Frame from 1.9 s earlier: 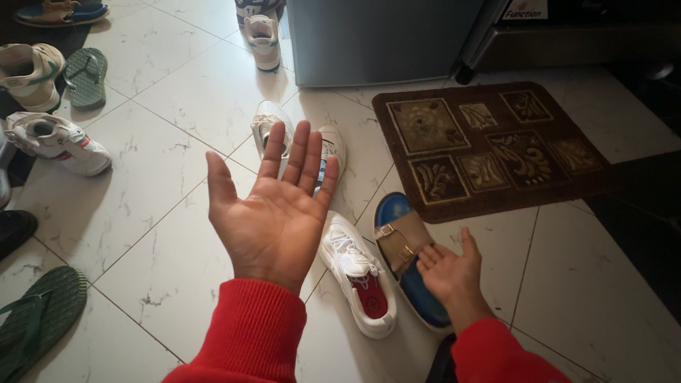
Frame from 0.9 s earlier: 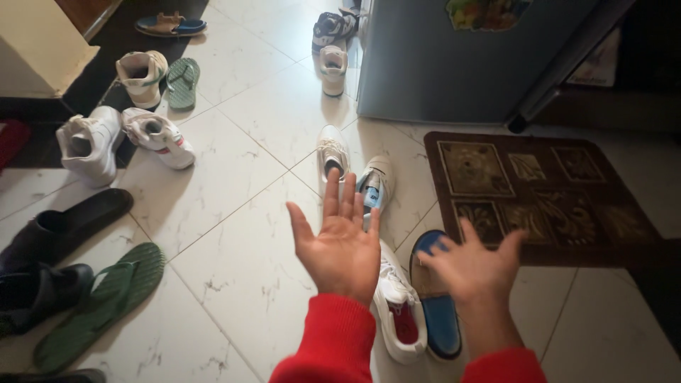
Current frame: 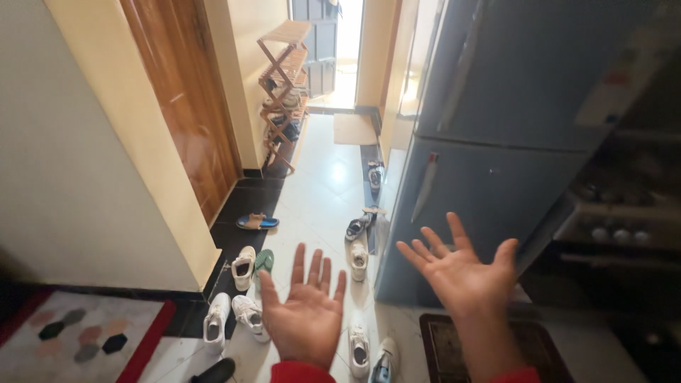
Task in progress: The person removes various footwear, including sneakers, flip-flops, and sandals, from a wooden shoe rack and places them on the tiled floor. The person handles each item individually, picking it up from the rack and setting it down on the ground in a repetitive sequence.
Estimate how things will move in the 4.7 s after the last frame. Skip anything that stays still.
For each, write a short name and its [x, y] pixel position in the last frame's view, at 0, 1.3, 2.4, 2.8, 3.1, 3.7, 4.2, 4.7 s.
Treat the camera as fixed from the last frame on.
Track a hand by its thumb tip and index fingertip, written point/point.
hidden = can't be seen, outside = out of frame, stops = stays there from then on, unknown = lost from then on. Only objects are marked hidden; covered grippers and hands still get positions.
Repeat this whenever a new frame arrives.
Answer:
left hand: [258, 263]/[301, 236] [241, 50]/[258, 58] [306, 18]/[313, 22] [317, 28]/[317, 25] [320, 21]/[321, 19] [313, 29]/[313, 26] stops
right hand: [516, 243]/[446, 215] [353, 67]/[348, 75] [371, 30]/[362, 30] [363, 35]/[361, 33] [373, 29]/[368, 28] [358, 27]/[352, 27] [348, 27]/[339, 27] [349, 27]/[341, 28]

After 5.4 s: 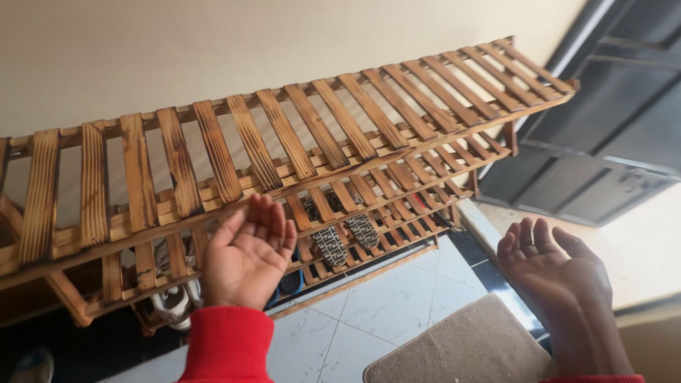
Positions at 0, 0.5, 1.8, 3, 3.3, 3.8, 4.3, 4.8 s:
brown monogram-patterned slide sandal: [361, 228] [361, 228] [410, 227] outside outside outside hidden hidden
left hand: [242, 210]/[253, 196] [307, 216]/[318, 207] [346, 162]/[363, 153] [348, 127]/[409, 135] [235, 152]/[305, 169] outside outside outside
right hand: [555, 230]/[538, 221] [457, 216]/[452, 219] [410, 222]/[405, 214] outside outside outside outside outside

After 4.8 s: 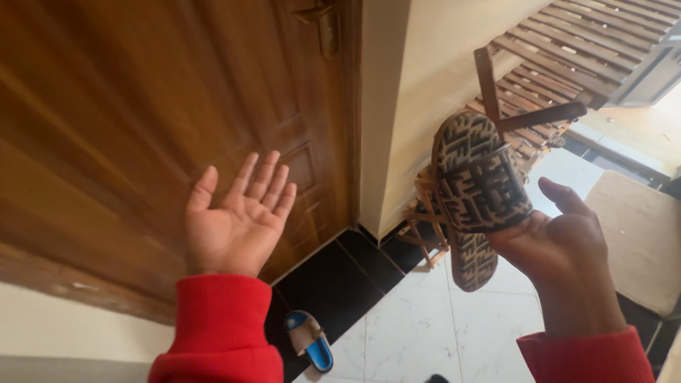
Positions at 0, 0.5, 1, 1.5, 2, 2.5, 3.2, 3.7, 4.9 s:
brown monogram-patterned slide sandal: [476, 200] [438, 287] [359, 329] [340, 323] [352, 319] [345, 344] [346, 344] [334, 343] [334, 343]
left hand: [211, 170]/[257, 152] [103, 248]/[147, 216] [142, 336]/[174, 297] [229, 328]/[244, 299] [274, 316]/[284, 294] [263, 323]/[274, 300] [269, 322]/[282, 296] [265, 320]/[276, 303] [239, 282]/[267, 264]
right hand: [539, 179]/[487, 181] [502, 212]/[467, 217] [430, 279]/[408, 280] [379, 300]/[365, 307] [375, 292]/[362, 298] [368, 308]/[362, 319] [370, 309]/[366, 321] [384, 297]/[380, 293] [418, 258]/[379, 253]

